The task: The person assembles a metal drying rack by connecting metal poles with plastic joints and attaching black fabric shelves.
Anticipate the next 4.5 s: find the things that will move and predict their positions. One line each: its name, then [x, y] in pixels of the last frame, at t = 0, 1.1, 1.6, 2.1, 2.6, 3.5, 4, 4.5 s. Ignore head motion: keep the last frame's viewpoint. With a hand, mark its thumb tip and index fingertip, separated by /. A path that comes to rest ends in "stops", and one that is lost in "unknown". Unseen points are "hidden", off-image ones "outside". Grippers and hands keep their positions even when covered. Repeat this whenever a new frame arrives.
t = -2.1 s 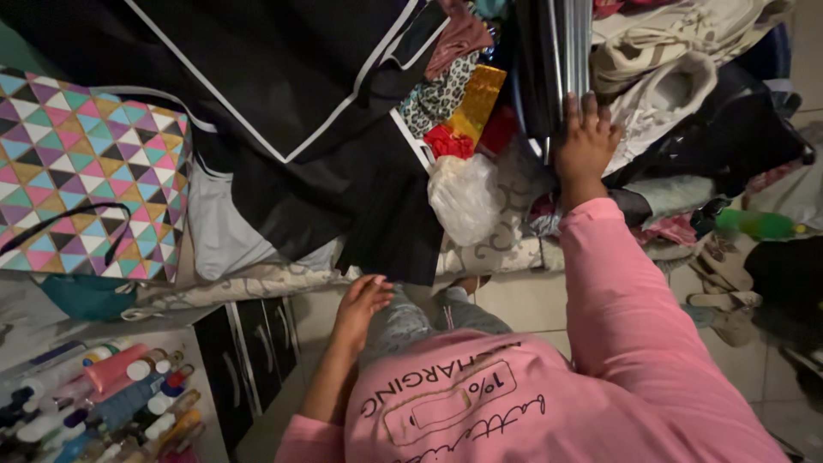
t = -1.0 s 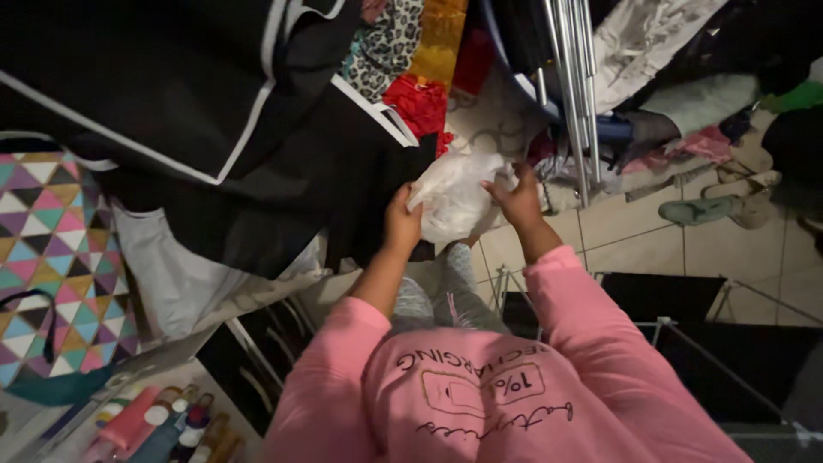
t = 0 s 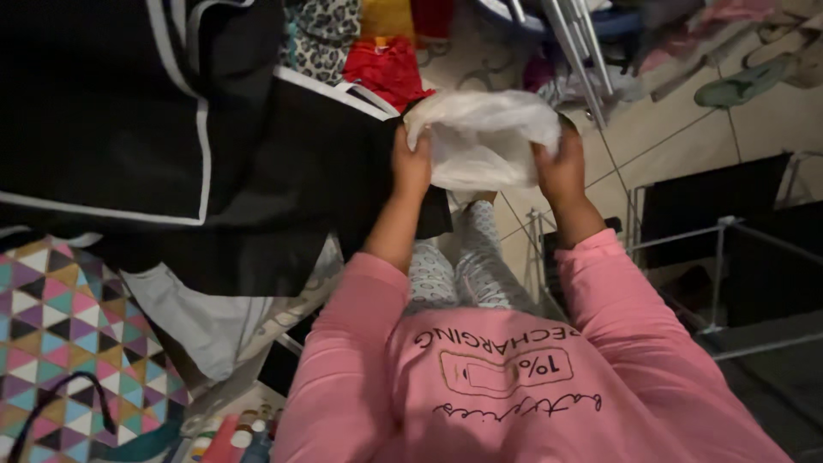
white plastic bag: [484, 138] [474, 174] stops
metal pole rack frame: [714, 257] [714, 257] [714, 257] [678, 449] [655, 442] [630, 428] [621, 440] [662, 439]
left hand: [427, 132]/[417, 121] [473, 205]/[470, 186] [532, 308]/[530, 304] [580, 352]/[585, 330] [530, 374]/[535, 363] [576, 349]/[578, 339] [571, 347]/[579, 341] [593, 322]/[603, 307]
right hand: [535, 141]/[555, 115] [514, 353]/[524, 343] [601, 425]/[625, 426] [552, 404]/[554, 398] [545, 432]/[571, 434] [513, 428]/[514, 421] [518, 452]/[521, 440] outside

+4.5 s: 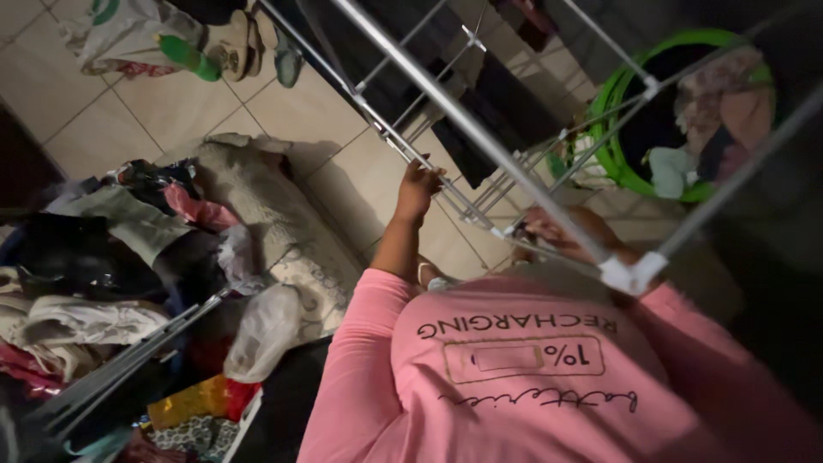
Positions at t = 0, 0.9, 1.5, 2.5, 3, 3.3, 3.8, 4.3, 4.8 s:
metal pole rack frame: [527, 116] [445, 102] [440, 105] [462, 121] [472, 87] [459, 83] [451, 93] [453, 114] [456, 117]
left hand: [434, 173]/[428, 159] [444, 218]/[430, 210] [555, 17]/[548, 18] [542, 196]/[542, 181] [517, 184]/[520, 173] [450, 178]/[450, 170] [520, 259]/[506, 255] [589, 95]/[562, 75] [593, 67]/[577, 78]
right hand: [531, 240]/[516, 224] [587, 65]/[604, 23] [591, 103]/[602, 59] [617, 107]/[602, 111] [612, 122]/[600, 124] [558, 175]/[549, 169] [590, 121]/[582, 120] [558, 48]/[597, 8] [581, 30]/[581, 5]

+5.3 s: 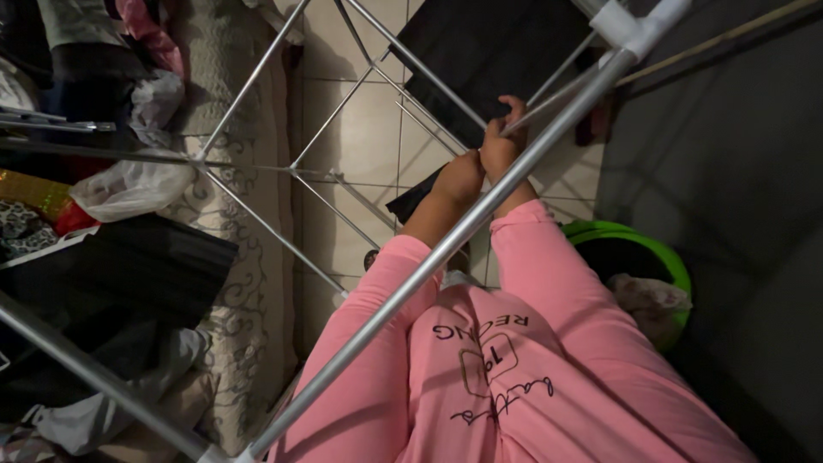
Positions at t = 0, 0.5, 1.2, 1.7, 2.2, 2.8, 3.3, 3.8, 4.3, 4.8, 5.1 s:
metal pole rack frame: [350, 148] [343, 153] [346, 156] [347, 143] [343, 144] [349, 156] [347, 160] stops
right hand: [499, 123]/[503, 102] [494, 123]/[496, 102] [488, 121]/[524, 106] [530, 108]/[520, 114] [538, 90]/[524, 112] [542, 86]/[529, 111] stops

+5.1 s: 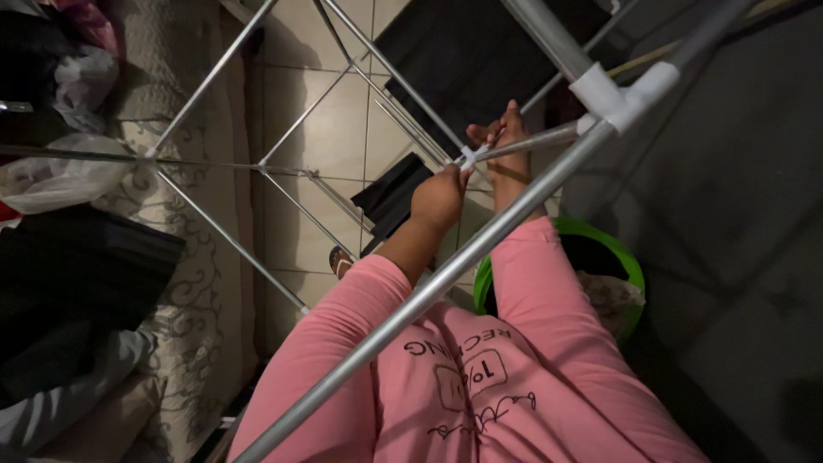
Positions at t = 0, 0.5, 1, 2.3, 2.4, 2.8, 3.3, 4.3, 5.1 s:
metal pole rack frame: [316, 154] [313, 157] [314, 155] [310, 160] [310, 158] [313, 163] [334, 159] [351, 149] [320, 166]
left hand: [469, 171]/[456, 180] [467, 173]/[453, 182] [467, 178]/[455, 186] [462, 185]/[449, 189] [462, 185]/[449, 192] [453, 191]/[441, 199] [454, 192]/[443, 194] [448, 193]/[440, 193] [441, 194]/[433, 194]
right hand: [515, 101]/[505, 119] [514, 109]/[503, 127] [512, 112]/[502, 128] [506, 123]/[493, 141] [506, 122]/[494, 140] [518, 115]/[508, 125] [516, 106]/[504, 99] [539, 112]/[528, 104] [515, 113]/[497, 116]

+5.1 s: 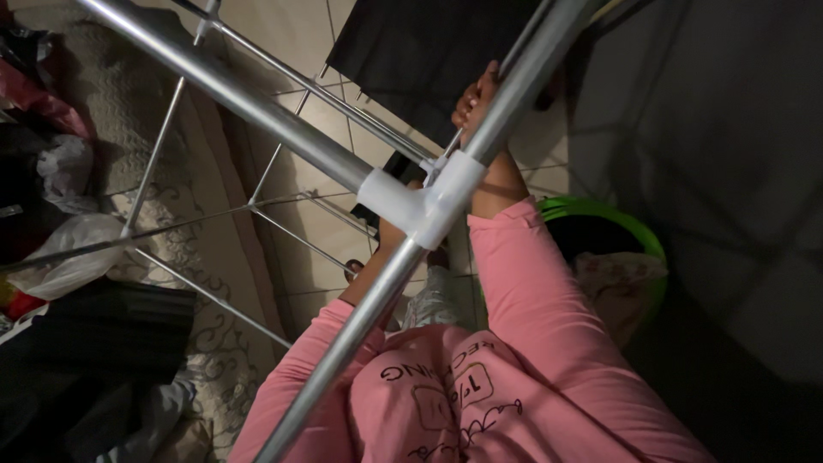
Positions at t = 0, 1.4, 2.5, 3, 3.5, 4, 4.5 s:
metal pole rack frame: [302, 186] [291, 176] [315, 180] [317, 184] [270, 213] [241, 218] [241, 218]
black fabric shelf panel: [103, 338] [103, 338] [103, 338] [103, 338] [103, 338] [103, 338] [73, 356]
left hand: [430, 192]/[424, 191] [423, 196]/[418, 198] [444, 222]/[438, 222] [424, 210]/[414, 203] [330, 370]/[342, 347] [172, 364]/[164, 361] [111, 356]/[97, 376]
right hand: [502, 78]/[482, 87] [411, 151]/[424, 152] [425, 164]/[442, 141] [436, 153]/[430, 157] [362, 251]/[372, 252] [295, 202]/[302, 183] [276, 367]/[280, 352]

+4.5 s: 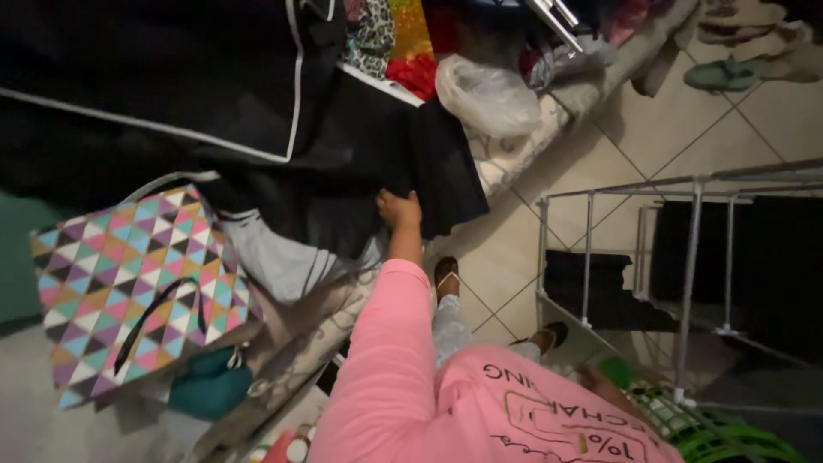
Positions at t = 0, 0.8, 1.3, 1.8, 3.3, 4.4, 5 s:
black fabric shelf panel: [411, 167] [362, 187] [436, 255] [629, 325] outside outside outside
left hand: [412, 191]/[381, 188] [429, 242]/[425, 225] [411, 237]/[393, 204] [490, 220]/[490, 208] [648, 404]/[666, 404] [774, 442]/[809, 406] [755, 400]/[764, 390]
right hand: [555, 363]/[553, 351] [427, 245]/[428, 193] [573, 300]/[551, 278] [765, 354]/[770, 336] outside outside outside

